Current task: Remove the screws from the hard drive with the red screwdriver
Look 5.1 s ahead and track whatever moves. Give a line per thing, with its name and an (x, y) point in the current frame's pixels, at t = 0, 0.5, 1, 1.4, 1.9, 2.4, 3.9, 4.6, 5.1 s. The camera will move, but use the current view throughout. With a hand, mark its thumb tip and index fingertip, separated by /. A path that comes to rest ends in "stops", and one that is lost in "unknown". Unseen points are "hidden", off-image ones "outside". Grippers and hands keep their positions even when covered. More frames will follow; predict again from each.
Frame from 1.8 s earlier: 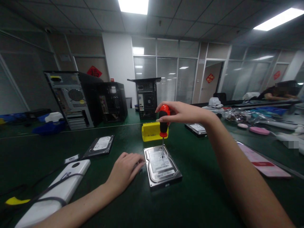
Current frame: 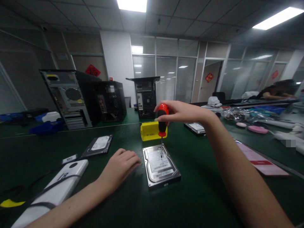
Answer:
left hand: (138, 162)/(140, 164) (141, 160)/(144, 161) stops

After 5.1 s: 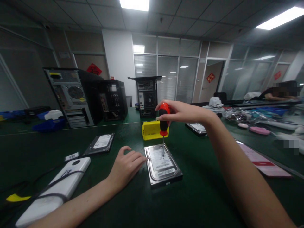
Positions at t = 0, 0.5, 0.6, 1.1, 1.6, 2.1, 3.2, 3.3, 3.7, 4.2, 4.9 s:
red and black screwdriver: (164, 125) (164, 126) (164, 126) (164, 125) (156, 121) (151, 127) (149, 127) (149, 127) (151, 127) (152, 127) (146, 128)
right hand: (160, 120)/(157, 113) (160, 119)/(157, 112) (160, 119)/(157, 112) (160, 119)/(157, 111) (155, 112)/(151, 101) (149, 118)/(146, 110) (145, 121)/(146, 113) (143, 120)/(145, 113) (145, 118)/(149, 111) (147, 115)/(145, 109) (142, 117)/(140, 108)

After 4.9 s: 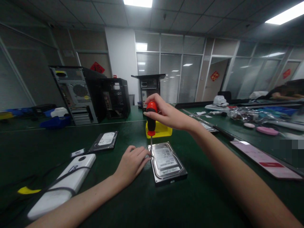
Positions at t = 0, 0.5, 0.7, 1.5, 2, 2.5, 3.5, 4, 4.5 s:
left hand: (148, 158)/(151, 156) (147, 152)/(150, 149) (150, 156)/(151, 157) stops
right hand: (148, 114)/(145, 106) (144, 112)/(147, 112) (149, 111)/(149, 104) (143, 108)/(151, 105) (140, 106)/(142, 107) (143, 104)/(147, 102) (143, 107)/(143, 103) (140, 109)/(140, 104) (141, 108)/(141, 105)

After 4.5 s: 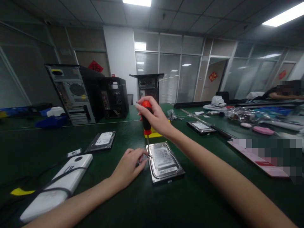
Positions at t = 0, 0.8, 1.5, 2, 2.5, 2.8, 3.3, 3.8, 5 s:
left hand: (146, 160)/(149, 157) (145, 159)/(146, 158) (146, 160)/(147, 162) stops
right hand: (138, 107)/(138, 104) (136, 109)/(141, 106) (145, 100)/(147, 102) (139, 105)/(146, 103) (143, 101)/(145, 103) (144, 100)/(143, 105) (142, 101)/(144, 105) (140, 105)/(145, 105) (146, 101)/(145, 106)

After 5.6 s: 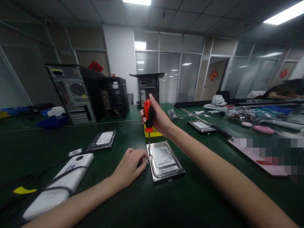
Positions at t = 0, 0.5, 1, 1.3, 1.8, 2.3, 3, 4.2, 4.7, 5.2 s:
right hand: (149, 97)/(145, 107) (149, 98)/(140, 107) (146, 99)/(144, 107) (147, 99)/(142, 108) (149, 100)/(143, 99) (149, 99)/(144, 105) (151, 98)/(139, 108) (149, 99)/(136, 108) (139, 104)/(140, 112) (152, 97)/(140, 111)

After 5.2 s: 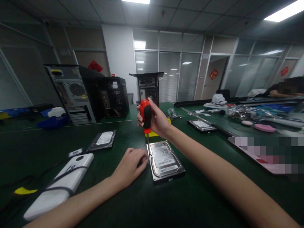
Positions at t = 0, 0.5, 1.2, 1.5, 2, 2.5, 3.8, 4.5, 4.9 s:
right hand: (151, 97)/(139, 111) (149, 97)/(140, 112) (153, 97)/(140, 108) (143, 101)/(142, 113) (151, 97)/(139, 107) (147, 100)/(138, 108) (147, 100)/(138, 111) (144, 105)/(146, 104) (148, 100)/(140, 104)

